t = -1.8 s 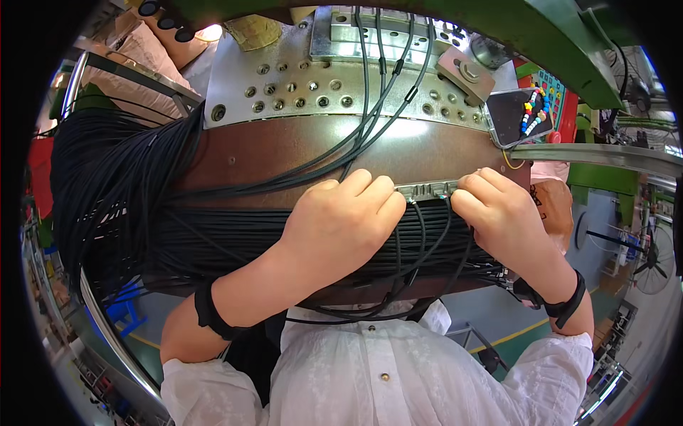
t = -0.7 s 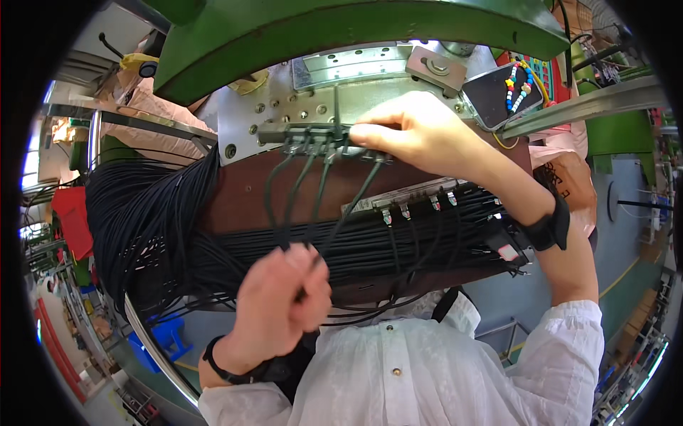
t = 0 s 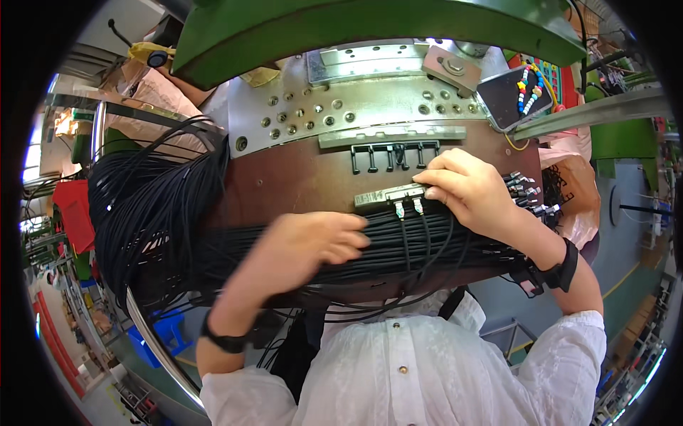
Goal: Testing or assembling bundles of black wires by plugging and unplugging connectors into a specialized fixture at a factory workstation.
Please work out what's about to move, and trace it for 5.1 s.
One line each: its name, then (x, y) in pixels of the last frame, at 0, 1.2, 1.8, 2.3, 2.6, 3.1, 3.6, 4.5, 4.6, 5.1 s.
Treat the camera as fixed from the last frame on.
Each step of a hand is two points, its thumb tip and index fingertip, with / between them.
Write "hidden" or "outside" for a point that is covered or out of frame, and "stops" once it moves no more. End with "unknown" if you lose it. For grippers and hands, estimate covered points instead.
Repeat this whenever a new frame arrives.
black comb-shaped plastic runner: (395, 153) (395, 153) (395, 153) (395, 153) (395, 153) (395, 153) (395, 153) (395, 153) (395, 153) (526, 156)
bunch of four black cables: (427, 259) (366, 117) (365, 113) (367, 112) (368, 112) (361, 124) stops
left hand: (340, 219)/(359, 225) (341, 62)/(339, 50) (339, 63)/(343, 43) (354, 63)/(342, 42) (354, 64)/(337, 46) (328, 70)/(312, 41) (305, 299)/(295, 284) (356, 343)/(363, 308) (396, 355)/(413, 295) (350, 244)/(353, 213)
right hand: (432, 198)/(425, 178) (413, 60)/(408, 40) (406, 59)/(403, 38) (400, 57)/(415, 40) (401, 57)/(417, 43) (409, 55)/(419, 39) (507, 261)/(517, 238) (481, 317)/(477, 304) (462, 259)/(463, 242) (540, 169)/(545, 155)

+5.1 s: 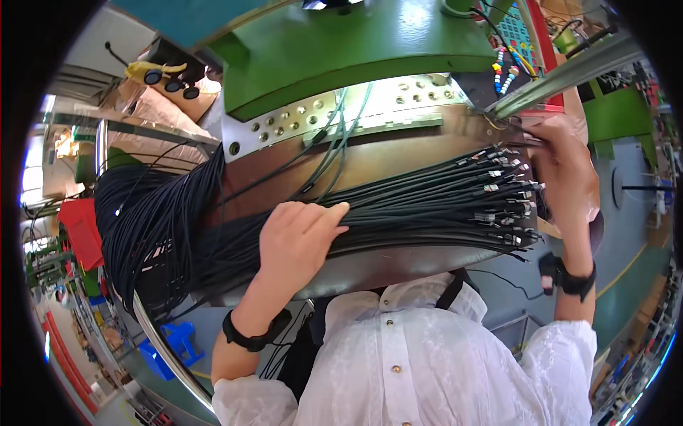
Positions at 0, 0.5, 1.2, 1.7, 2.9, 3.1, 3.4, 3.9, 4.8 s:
slotted metal fixture bar: (382, 127) (382, 127) (382, 127) (382, 127) (378, 175) (378, 176) (363, 176) (378, 174) (368, 177)
bunch of four black cables: hidden (460, 224) (442, 219) (363, 205) (327, 234) (336, 220) (344, 218) (326, 245) (373, 210)
left hand: (346, 235)/(346, 204) (436, 236)/(421, 234) (444, 233)/(453, 232) (377, 211)/(401, 219) (341, 220)/(369, 227) (341, 214)/(367, 224) (356, 212)/(374, 229) (325, 227)/(341, 196) (384, 207)/(414, 212)
right hand: (531, 150)/(535, 135) (465, 250)/(459, 241) (460, 175)/(426, 198) (409, 167)/(405, 147) (395, 171)/(390, 160) (386, 181)/(383, 173) (385, 196)/(373, 185) (412, 163)/(406, 155) (390, 156)/(379, 164)

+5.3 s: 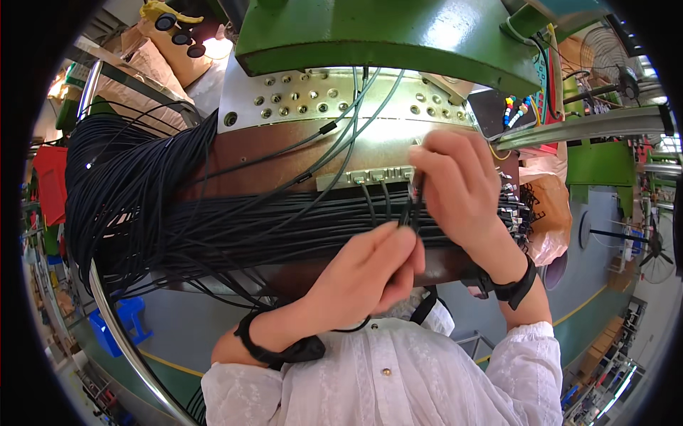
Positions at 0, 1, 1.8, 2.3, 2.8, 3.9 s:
slotted metal fixture bar: hidden hidden (407, 56) (369, 109) (381, 116) (381, 116)
slotted metal fixture bar: (378, 177) (383, 175) (414, 169) (414, 169) (355, 40) hidden
black comb-shaped plastic runner: hidden hidden (403, 56) (375, 116) (384, 123) (384, 123)
bunch of four black cables: (352, 122) (352, 122) (391, 117) (65, 142) hidden hidden
bunch of four black cables: (399, 222) (411, 237) (402, 252) (402, 252) (359, 112) (358, 117)
left hand: (397, 228)/(420, 245) (377, 214)/(379, 223) (398, 108)/(415, 143) (72, 112)/(87, 119) (380, 93)/(404, 121) (349, 54)/(350, 42)
right hand: (428, 158)/(425, 151) (439, 181)/(439, 173) (414, 66)/(423, 55) (404, 134)/(401, 109) (390, 56)/(388, 43) (407, 58)/(417, 45)

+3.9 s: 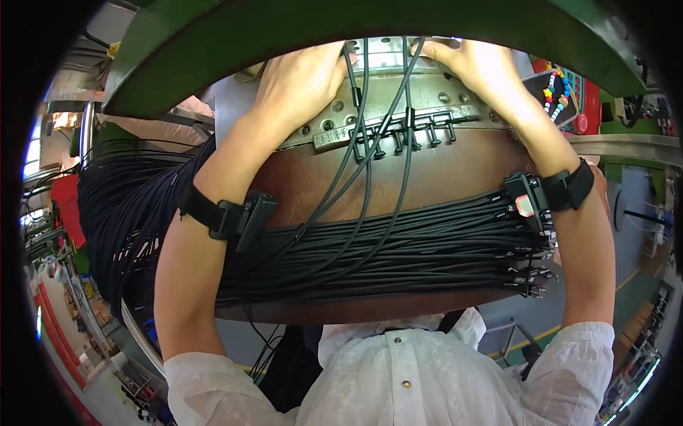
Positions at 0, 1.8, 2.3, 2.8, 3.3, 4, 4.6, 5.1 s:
black comb-shaped plastic runner: (403, 132) (403, 132) (403, 132) (403, 132) (480, 159) hidden hidden hidden
bunch of four black cables: (376, 119) (363, 160) stops
bunch of four black cables: hidden hidden hidden hidden hidden (494, 253) (559, 265) (466, 265)
left hand: (350, 52)/(349, 37) (302, 306)/(295, 290) (298, 293)/(291, 280) (428, 376)/(452, 316) (272, 263)/(262, 229) (498, 255)/(475, 264) (536, 284)/(531, 270) (459, 279)/(465, 282)
right hand: (422, 46)/(431, 28) (501, 281)/(509, 262) (494, 270)/(500, 254) (485, 256)/(478, 236) (530, 165)/(517, 145) (480, 284)/(479, 269) (608, 263)/(578, 227) (496, 230)/(431, 222)

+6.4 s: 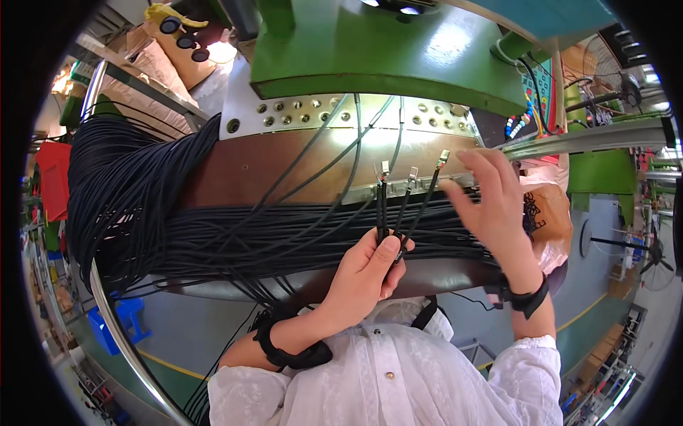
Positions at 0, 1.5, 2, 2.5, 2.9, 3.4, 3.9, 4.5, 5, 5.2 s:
slotted metal fixture bar: (412, 186) (412, 186) (412, 186) (412, 186) (412, 186) (407, 184) (410, 181) (410, 181) (408, 186) (397, 181)
slotted metal fixture bar: hidden hidden hidden hidden hidden hidden hidden (319, 112) (391, 130) (391, 130)
black comb-shaped plastic runner: hidden hidden hidden hidden hidden hidden hidden (324, 119) (387, 138) (387, 138)
bunch of four black cables: (350, 147) (350, 147) (350, 147) (350, 147) (350, 147) (350, 147) (389, 100) (162, 161) hidden hidden
bunch of four black cables: (393, 226) (389, 240) (420, 243) (421, 242) (435, 237) (435, 240) (423, 249) (423, 249) (423, 249) (407, 246)
left hand: (393, 238)/(409, 250) (384, 250)/(406, 278) (431, 265)/(442, 297) (423, 261)/(436, 279) (446, 249)/(451, 279) (411, 210)/(408, 206) (390, 68)/(414, 84) (138, 124)/(136, 159) (203, 154)/(233, 157) (390, 222)/(407, 234)
right hand: (454, 176)/(460, 164) (413, 201)/(414, 192) (441, 187)/(439, 178) (443, 198)/(443, 189) (453, 192)/(451, 185) (461, 193)/(459, 186) (446, 57)/(445, 42) (365, 129)/(364, 119) (426, 180)/(422, 160) (419, 186)/(411, 166)

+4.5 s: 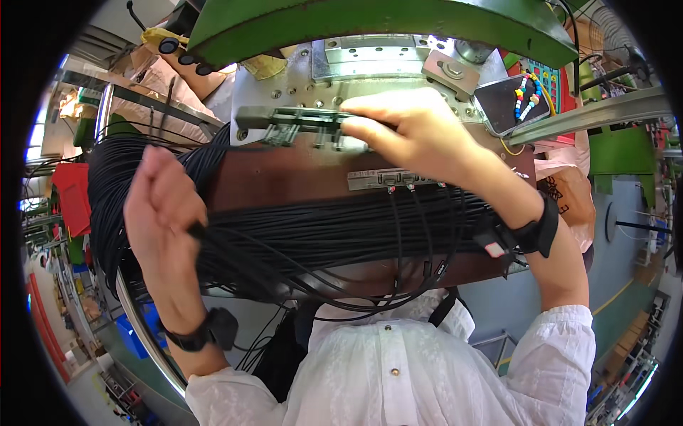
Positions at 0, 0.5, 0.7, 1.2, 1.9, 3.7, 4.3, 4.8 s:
slotted metal fixture bar: (309, 118) (382, 127) stops
black comb-shaped plastic runner: (316, 125) (383, 135) stops
bunch of four black cables: (427, 247) (427, 247) (411, 242) (349, 106) (380, 109) (376, 114) stops
left hand: (142, 152)/(144, 184) (207, 171)/(236, 170) (394, 219)/(414, 230) (358, 32)/(381, 45) (350, 63)/(355, 53) (288, 303)/(279, 284) (289, 287)/(283, 273) (458, 332)/(479, 264)
right hand: (356, 130)/(357, 119) (429, 173)/(422, 153) (422, 179)/(411, 161) (450, 61)/(443, 58) (401, 60)/(407, 48) (477, 274)/(488, 253) (477, 263)/(483, 247) (432, 162)/(423, 135)

